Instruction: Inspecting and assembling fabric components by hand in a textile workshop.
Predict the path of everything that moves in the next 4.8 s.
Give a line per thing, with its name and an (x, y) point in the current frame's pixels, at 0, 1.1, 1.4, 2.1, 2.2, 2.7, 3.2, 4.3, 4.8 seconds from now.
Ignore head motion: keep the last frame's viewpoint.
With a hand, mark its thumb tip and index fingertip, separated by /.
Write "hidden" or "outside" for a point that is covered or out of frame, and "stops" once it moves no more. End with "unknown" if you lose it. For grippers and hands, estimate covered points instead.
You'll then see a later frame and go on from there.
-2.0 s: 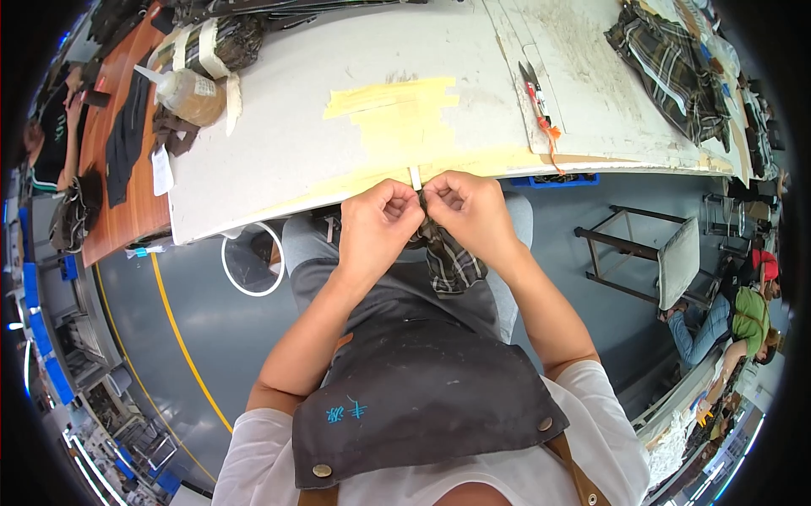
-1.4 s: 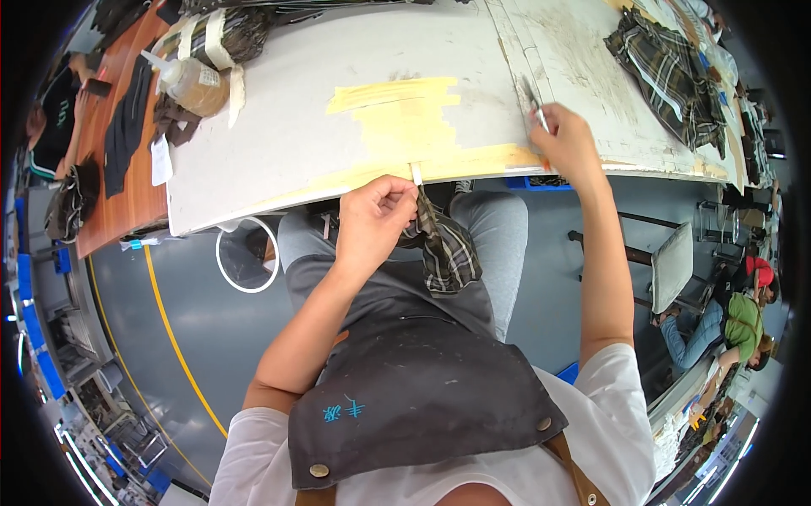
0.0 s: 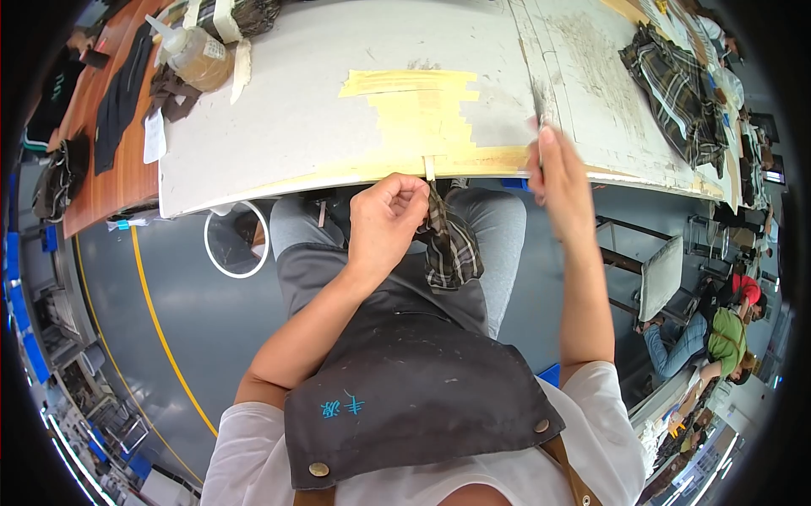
red-handled thread snips: (542, 116) (547, 90) stops
olive plaid zippered fabric pouch: (447, 243) (439, 243) (435, 242) (434, 237) (434, 237) (431, 260) (446, 307) (430, 354) (430, 359)
left hand: (422, 192)/(423, 192) (409, 194)/(401, 184) (419, 192)/(415, 193) (427, 188)/(423, 186) (427, 188)/(422, 185) (399, 231)/(404, 218) (418, 303)/(424, 285) (384, 334)/(428, 296) (357, 325)/(421, 295)
right hand: (543, 132)/(526, 136) (435, 204)/(439, 188) (439, 187)/(441, 186) (444, 181)/(444, 177) (444, 193)/(445, 183) (442, 270)/(444, 249) (460, 341)/(457, 325) (413, 334)/(415, 326) (417, 346)/(394, 310)

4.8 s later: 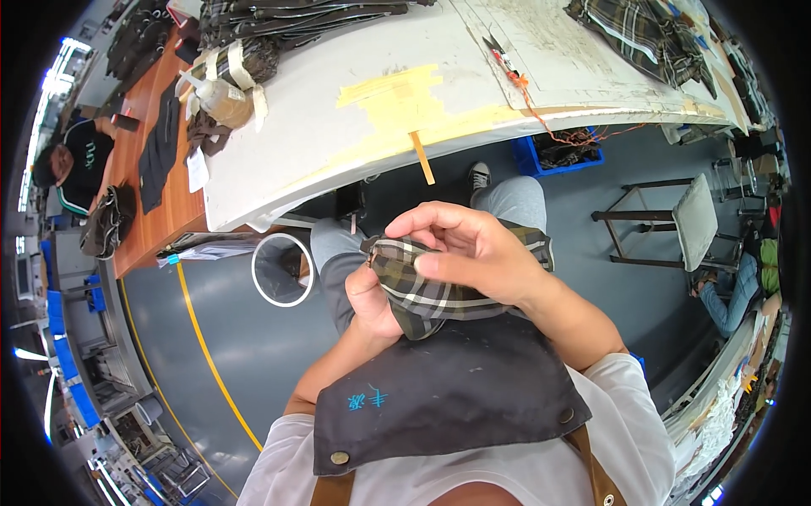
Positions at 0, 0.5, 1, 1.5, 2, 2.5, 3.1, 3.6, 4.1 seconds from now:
olive plaid zippered fabric pouch: (437, 288) (436, 298) (419, 282) (418, 278) (413, 274) (417, 273) (429, 281) (443, 279) (445, 276)
left hand: (366, 264)/(422, 235) (354, 270)/(410, 240) (334, 253)/(384, 231) (355, 258)/(389, 234) (356, 256)/(390, 234) (371, 246)/(393, 233) (366, 241)/(399, 231) (390, 234)/(434, 221) (409, 252)/(436, 214)
right hand: (416, 267)/(391, 239) (445, 297)/(406, 243) (454, 281)/(451, 263) (448, 270)/(455, 257) (442, 259)/(446, 252) (447, 273)/(451, 264) (427, 257)/(417, 233) (414, 259)/(408, 217) (450, 263)/(438, 211)

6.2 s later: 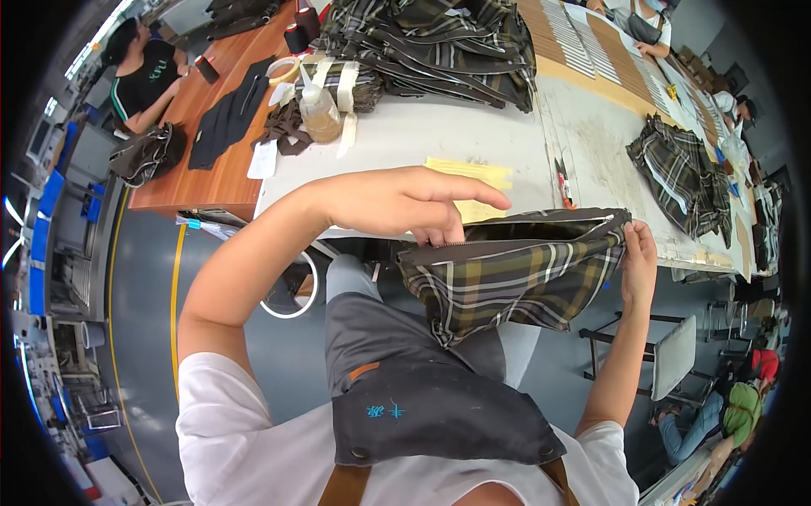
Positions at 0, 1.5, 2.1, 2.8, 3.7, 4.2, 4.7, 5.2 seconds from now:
olive plaid zippered fabric pouch: (513, 272) outside outside outside outside hidden hidden hidden
olive plaid zippered fabric pouch: (675, 175) (675, 175) (669, 168) (614, 226) (488, 376) (507, 368) (503, 349) (471, 325)
left hand: (450, 218)/(492, 207) (437, 2)/outside (431, 21)/outside (589, 223)/(594, 179) (458, 330)/(470, 316) (465, 341)/(476, 331) (464, 331)/(464, 311) (467, 332)/(477, 313)
right hand: (627, 224)/(623, 225) (493, 43)/(495, 26) (670, 155)/(669, 157) (631, 235)/(640, 229) (521, 326)/(521, 317) (523, 365)/(527, 355) (526, 350)/(525, 339) (497, 334)/(504, 324)

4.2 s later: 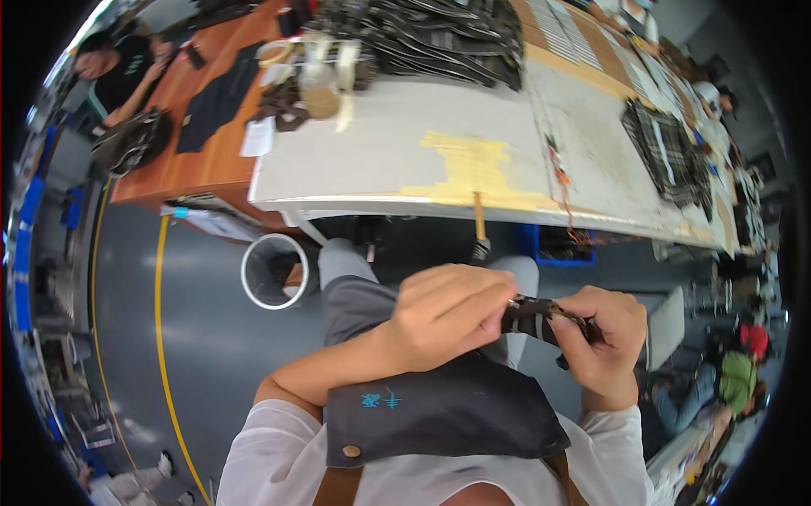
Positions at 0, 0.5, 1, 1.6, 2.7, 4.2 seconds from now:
olive plaid zippered fabric pouch: (535, 321) (524, 298) (485, 279) (471, 268) (463, 262) (472, 250)
left hand: (490, 298)/(505, 284) (477, 297)/(479, 275) (479, 298)/(488, 279) (474, 299)/(489, 293) (463, 261)/(478, 267) (468, 234)/(462, 238)
right hand: (553, 315)/(557, 303) (545, 307)/(545, 295) (510, 298)/(517, 287) (499, 300)/(499, 285) (487, 268)/(492, 268) (482, 253)/(486, 247)

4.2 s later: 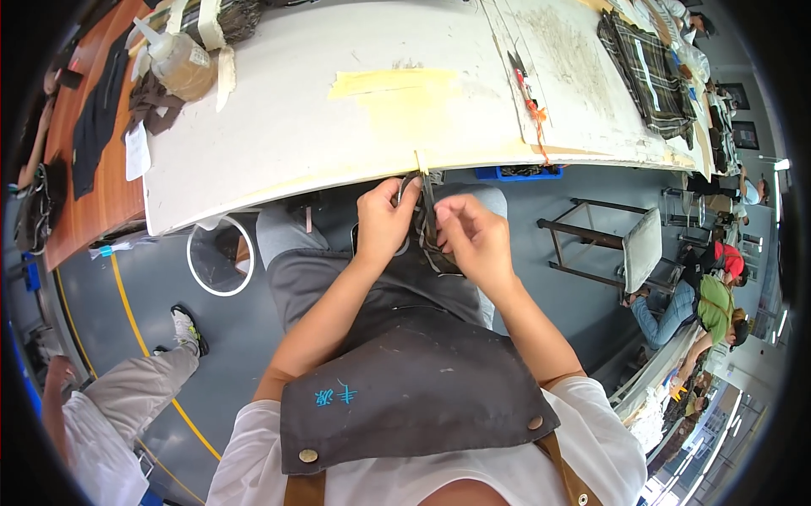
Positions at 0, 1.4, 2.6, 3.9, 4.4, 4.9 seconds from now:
left hand: (414, 187)/(408, 191) (416, 205)/(417, 204) (415, 203)/(414, 202) (409, 195)/(409, 199) (401, 184)/(399, 173) (409, 187)/(413, 186)
right hand: (435, 217)/(439, 207) (428, 209)/(428, 204) (429, 204)/(427, 201) (420, 188)/(426, 189) (422, 184)/(424, 189) (425, 200)/(429, 194)

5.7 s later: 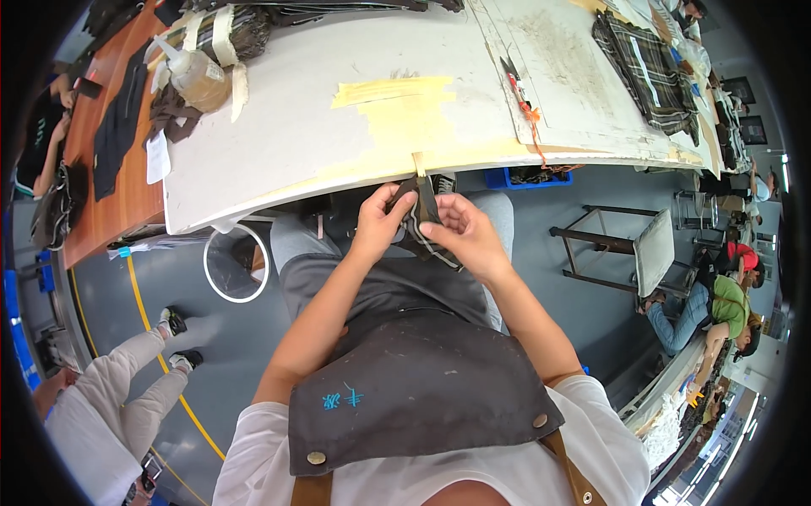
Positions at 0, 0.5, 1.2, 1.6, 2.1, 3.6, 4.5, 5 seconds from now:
olive plaid zippered fabric pouch: (419, 225) (411, 284) (418, 312) (416, 311) (421, 312) (460, 241) (429, 267) (415, 263)
left hand: (413, 197)/(412, 197) (404, 313)/(410, 271) (392, 326)/(418, 295) (384, 304)/(419, 280) (371, 291)/(413, 273) (438, 280)/(421, 281) (421, 260)/(439, 253) (416, 250)/(430, 245)
right hand: (426, 219)/(431, 213) (454, 295)/(452, 284) (419, 315)/(414, 295) (406, 320)/(397, 290) (437, 318)/(406, 280) (526, 219)/(541, 189) (464, 261)/(466, 250) (445, 253)/(445, 244)

